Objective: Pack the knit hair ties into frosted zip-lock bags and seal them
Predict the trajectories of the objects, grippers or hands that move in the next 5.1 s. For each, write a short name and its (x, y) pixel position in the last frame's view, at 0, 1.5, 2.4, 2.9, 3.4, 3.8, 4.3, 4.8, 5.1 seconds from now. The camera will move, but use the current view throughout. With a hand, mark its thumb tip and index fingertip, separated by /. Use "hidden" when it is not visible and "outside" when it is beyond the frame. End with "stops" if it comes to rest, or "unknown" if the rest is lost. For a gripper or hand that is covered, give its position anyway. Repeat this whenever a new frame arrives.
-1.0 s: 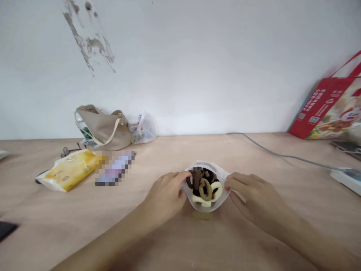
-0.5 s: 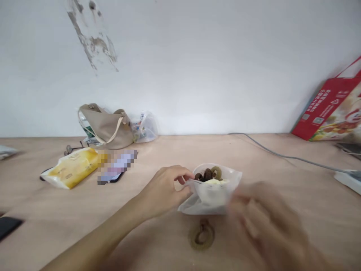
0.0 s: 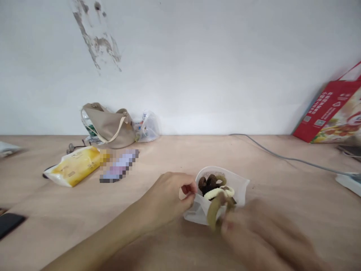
frosted zip-lock bag: (217, 196) (205, 184) (207, 211) (212, 210) (213, 208) (214, 211) (211, 211) (202, 206) (217, 199)
left hand: (190, 195)/(197, 202) (174, 164)/(164, 162) (226, 216)/(214, 180) (223, 212)/(214, 181) (219, 223)/(208, 182) (210, 234)/(200, 187) (214, 246)/(228, 242) (250, 245)/(247, 240) (217, 220)/(214, 223)
right hand: (229, 226)/(214, 222) (249, 171)/(240, 175) (210, 227)/(203, 191) (210, 229)/(213, 185) (212, 230)/(216, 185) (225, 232)/(226, 189) (251, 220)/(242, 209) (247, 223)/(237, 213) (256, 205)/(257, 206)

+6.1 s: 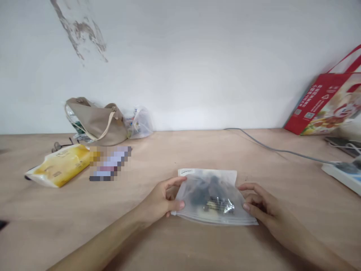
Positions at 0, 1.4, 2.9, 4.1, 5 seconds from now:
frosted zip-lock bag: (211, 197) (212, 180) (197, 158) (208, 172) (209, 178)
left hand: (188, 206)/(187, 180) (179, 192)/(177, 168) (195, 169)/(195, 162) (184, 169)/(189, 170) (185, 173)/(197, 165)
right hand: (245, 202)/(239, 191) (245, 183)/(246, 179) (210, 177)/(205, 163) (240, 167)/(235, 169) (231, 178)/(226, 178)

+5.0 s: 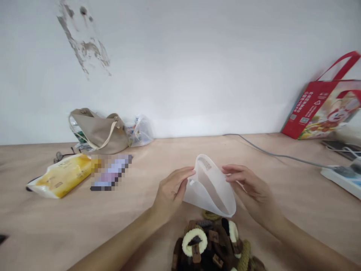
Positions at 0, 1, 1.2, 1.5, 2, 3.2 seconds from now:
frosted zip-lock bag: (209, 187) (210, 197) (209, 191) (208, 184) (209, 185) (207, 189)
olive knit hair tie: (244, 256) (244, 256) (244, 256) (244, 256) (244, 256) (247, 219)
left hand: (186, 182)/(197, 173) (192, 195)/(196, 193) (186, 199)/(198, 184) (181, 195)/(196, 178) (188, 194)/(199, 177) (192, 252)/(207, 252)
right hand: (231, 186)/(226, 186) (229, 192)/(222, 181) (236, 187)/(230, 185) (240, 188)/(229, 193) (235, 189)/(229, 197) (265, 246)/(257, 248)

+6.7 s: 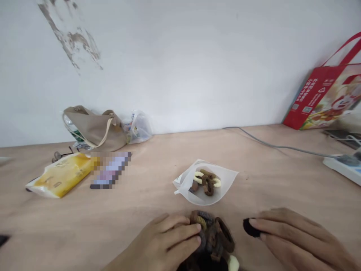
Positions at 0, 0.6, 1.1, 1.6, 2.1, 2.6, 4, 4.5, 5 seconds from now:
cream knit hair tie: (233, 263) (233, 263) (233, 263) (233, 263) (233, 263) (212, 265) (207, 174) stops
grey knit hair tie: (201, 239) (208, 200) (205, 190) (205, 190) (205, 190) (205, 190) (205, 190) hidden hidden
ribbed olive hair tie: (200, 221) (200, 221) (199, 208) (198, 198) (197, 189) (197, 189) (197, 189) (197, 189) hidden
grey knit hair tie: (205, 216) (205, 216) (205, 216) (205, 216) (201, 215) hidden (191, 187) stops
brown knit hair tie: (225, 234) (218, 229) (215, 182) (215, 182) (215, 182) hidden hidden hidden hidden
left hand: (192, 256)/(203, 245) (188, 213)/(199, 206) (199, 234)/(208, 226) unknown

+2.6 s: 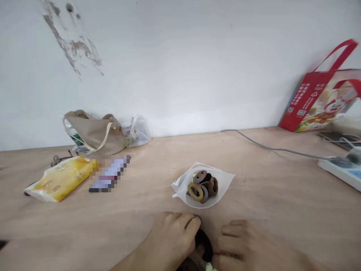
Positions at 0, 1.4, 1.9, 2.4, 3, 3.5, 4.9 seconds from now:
cream knit hair tie: (210, 267) (204, 176) stops
cream knit hair tie: hidden hidden (218, 244) (218, 244) (218, 244) (213, 232) (207, 201)
dark brown knit hair tie: hidden hidden hidden (187, 244) (187, 244) (187, 244) (194, 190)
left hand: (193, 228)/(196, 231) outside (207, 260)/(199, 245) (189, 208)/(197, 214) (187, 259)/outside (189, 215)/(195, 218) (181, 200)/(192, 195)
right hand: outside outside (226, 247)/(217, 252) unknown

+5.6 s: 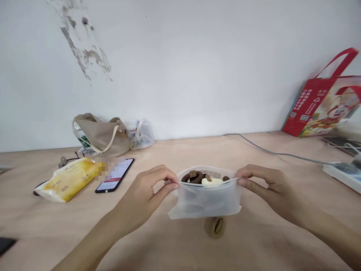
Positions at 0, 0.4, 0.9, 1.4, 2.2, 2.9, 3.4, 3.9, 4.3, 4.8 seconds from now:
frosted zip-lock bag: (206, 195) (203, 187) (202, 190) (206, 189) (205, 225) (204, 232) (206, 234) (206, 236) stops
cream knit hair tie: (212, 181) (207, 179) (209, 188) hidden hidden hidden hidden hidden hidden hidden
dark brown knit hair tie: (193, 177) (193, 180) (194, 187) hidden hidden hidden hidden hidden hidden hidden
left hand: (177, 181)/(178, 189) (179, 188)/(184, 196) (179, 190)/(185, 190) (175, 196)/(180, 190) (221, 255)/(215, 196) (209, 230)/(206, 195) (216, 246)/(204, 198) (212, 268)/(200, 200) outside/(193, 201) outside/(189, 201)
right hand: (238, 178)/(235, 182) (215, 236)/(214, 241) (213, 204)/(204, 203) (191, 197)/(186, 198) (216, 233)/(204, 208) (212, 245)/(201, 197) (208, 268)/(202, 198) outside/(207, 201) outside/(211, 201) (225, 260)/(219, 201)

